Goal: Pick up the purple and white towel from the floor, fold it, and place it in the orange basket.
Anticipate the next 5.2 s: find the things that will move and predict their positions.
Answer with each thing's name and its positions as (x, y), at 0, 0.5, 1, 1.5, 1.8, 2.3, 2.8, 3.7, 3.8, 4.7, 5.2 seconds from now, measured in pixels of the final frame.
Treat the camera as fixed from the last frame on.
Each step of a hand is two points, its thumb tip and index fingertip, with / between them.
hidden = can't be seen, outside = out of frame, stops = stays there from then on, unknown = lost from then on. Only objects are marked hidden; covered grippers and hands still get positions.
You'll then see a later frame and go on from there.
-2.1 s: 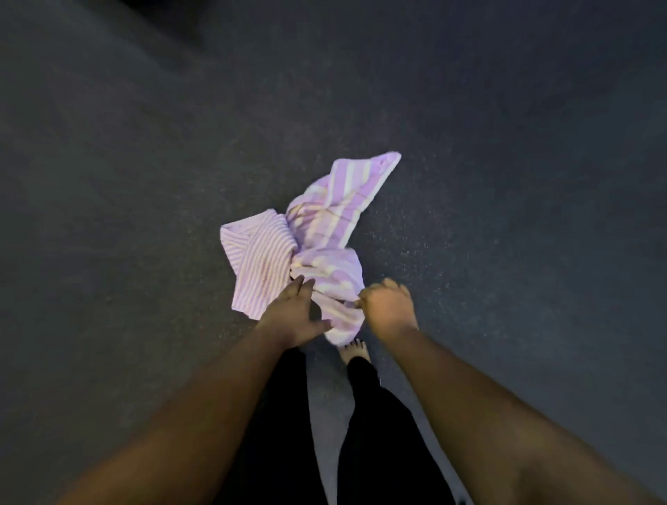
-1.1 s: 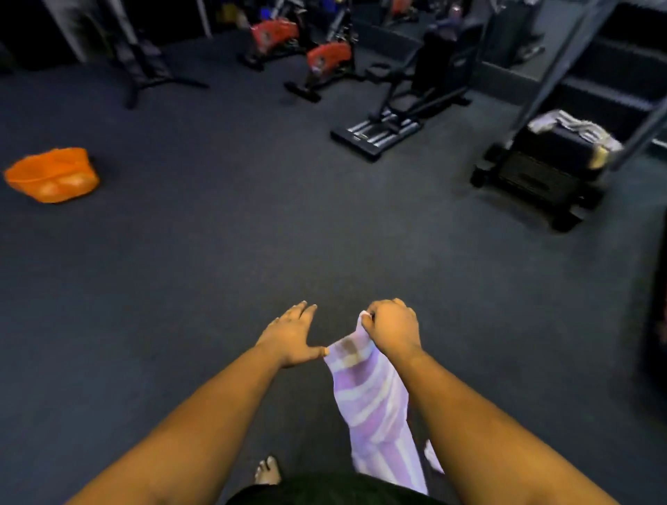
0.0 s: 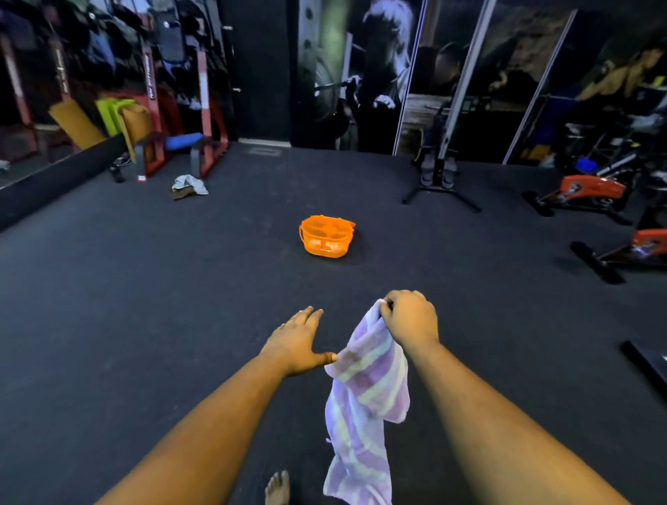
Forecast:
purple and white wide-striped towel: (363, 406) (325, 254) (317, 193) (307, 166) (308, 162) (313, 156) (315, 148) (321, 150) (318, 149) (312, 157) (312, 150)
left hand: (337, 354)/(318, 304) (307, 231)/(296, 208) (313, 172)/(314, 178) (310, 133)/(310, 140) (320, 152)/(313, 149) (314, 142)/(319, 141) (323, 128)/(320, 129) (320, 131)/(321, 134) (314, 127)/(316, 130) (304, 140)/(305, 139) (317, 129)/(319, 127)
right hand: (386, 302)/(387, 311) (350, 187)/(349, 194) (341, 149)/(340, 153) (316, 150)/(318, 153) (317, 139)/(318, 143) (331, 130)/(328, 138) (319, 133)/(320, 130) (323, 133)/(324, 127) (326, 142)/(327, 135) (336, 138)/(335, 140) (319, 128)/(320, 129)

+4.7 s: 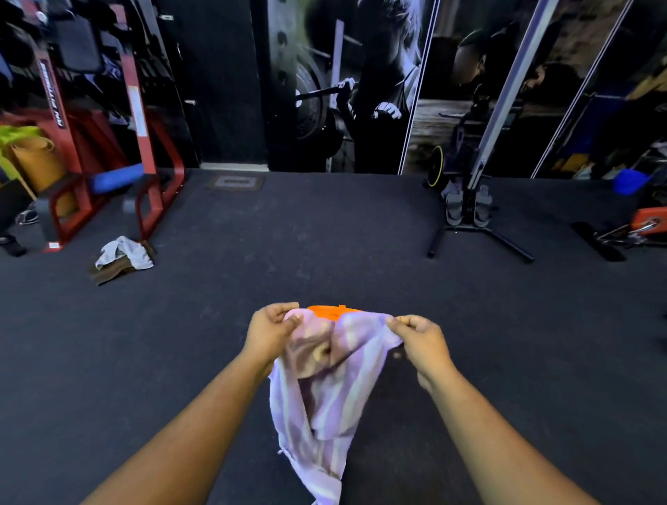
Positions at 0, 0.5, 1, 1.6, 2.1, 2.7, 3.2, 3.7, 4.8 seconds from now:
purple and white wide-striped towel: (326, 387) (329, 403) (329, 403) (317, 297) (364, 274) (355, 286) (350, 291) (346, 314) (365, 266)
left hand: (299, 318)/(301, 311) (337, 317)/(343, 312) (339, 316)/(346, 311) (263, 177)/(269, 187) (246, 142)/(253, 152) (253, 159)/(259, 168) (318, 170)/(324, 171) (359, 198)/(362, 195) (313, 105)/(324, 110)
right hand: (385, 322)/(385, 330) (343, 310)/(344, 314) (351, 306)/(345, 312) (406, 285)/(416, 280) (477, 141)/(495, 155) (471, 173)/(472, 182) (418, 179)/(422, 187) (368, 214)/(352, 206) (430, 114)/(428, 127)

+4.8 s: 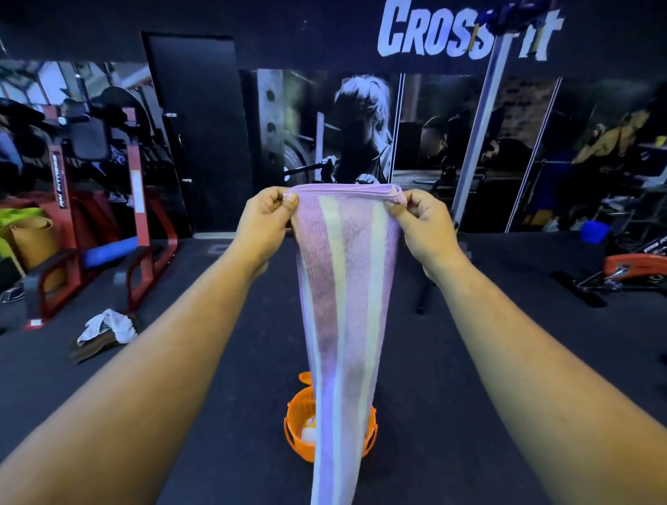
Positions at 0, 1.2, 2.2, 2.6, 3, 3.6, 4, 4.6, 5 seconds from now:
purple and white wide-striped towel: (344, 328) (347, 407) (337, 442) (341, 425) (336, 416) (336, 427) (340, 390) (369, 361) (340, 436)
left hand: (292, 196)/(301, 200) (339, 361)/(348, 368) (322, 355)/(322, 361) (324, 357)/(319, 360) (312, 342)/(301, 361) (314, 349)/(312, 336) (314, 307)/(312, 312) (348, 339)/(350, 337) (332, 393)/(325, 379)
right hand: (386, 200)/(386, 209) (364, 336)/(358, 339) (367, 370)/(364, 368) (370, 361)/(373, 363) (372, 366)/(384, 347) (382, 357)/(380, 346) (388, 317)/(392, 314) (441, 269)/(401, 274) (371, 392)/(375, 384)

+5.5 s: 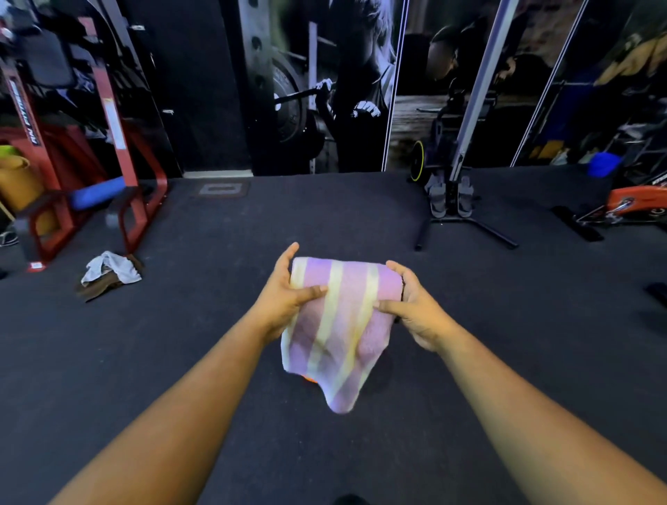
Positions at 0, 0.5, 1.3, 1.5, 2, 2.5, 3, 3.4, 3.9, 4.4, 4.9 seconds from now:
purple and white wide-striped towel: (339, 325) (335, 328) (345, 283) (340, 285) (293, 259) (334, 264) (347, 275) (338, 312) (328, 342) stops
left hand: (324, 293)/(298, 249) (314, 277)/(288, 241) (319, 265)/(308, 241) (322, 273)/(318, 262) (290, 261)/(287, 255) (258, 256)/(276, 275) (318, 277)/(310, 287) (314, 318)/(310, 322) (307, 350)/(299, 350) (318, 374)/(319, 348) (323, 364)/(319, 346)
right hand: (373, 313)/(384, 269) (365, 295)/(374, 252) (373, 213)/(379, 203) (367, 219)/(385, 209) (359, 289)/(337, 320) (364, 270)/(379, 262) (375, 282)/(375, 289) (361, 321)/(364, 327) (352, 353)/(359, 354) (334, 373)/(340, 348) (333, 372)/(337, 347)

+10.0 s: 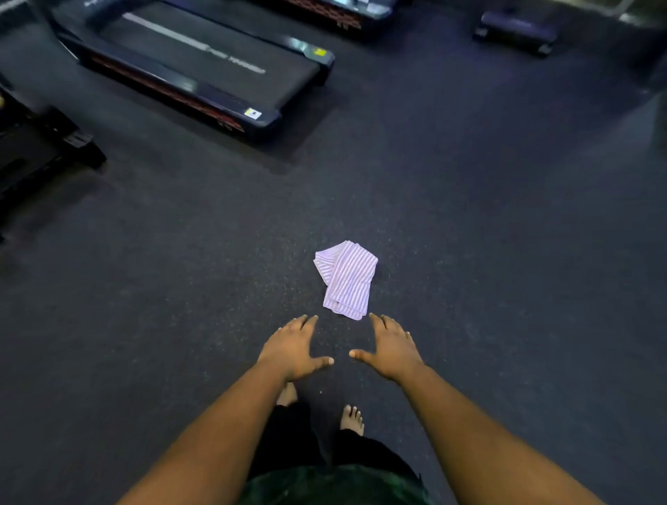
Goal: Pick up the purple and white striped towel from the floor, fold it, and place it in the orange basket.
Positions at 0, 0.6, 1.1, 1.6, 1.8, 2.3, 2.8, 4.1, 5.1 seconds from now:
purple and white thin-striped towel: (348, 278) (348, 278) (348, 273) (345, 264) (336, 248) (309, 269) (263, 385) hidden hidden
left hand: (333, 356)/(312, 311) (325, 292)/(314, 275) (326, 304)/(319, 291) (328, 296)/(319, 282) (324, 278)/(312, 263) (303, 264)/(261, 248) (227, 439)/(138, 472) unknown
right hand: (350, 350)/(374, 311) (339, 289)/(353, 281) (339, 302)/(343, 298) (349, 289)/(347, 290) (349, 270)/(346, 270) (304, 225)/(309, 229) (176, 389)/(183, 380) unknown

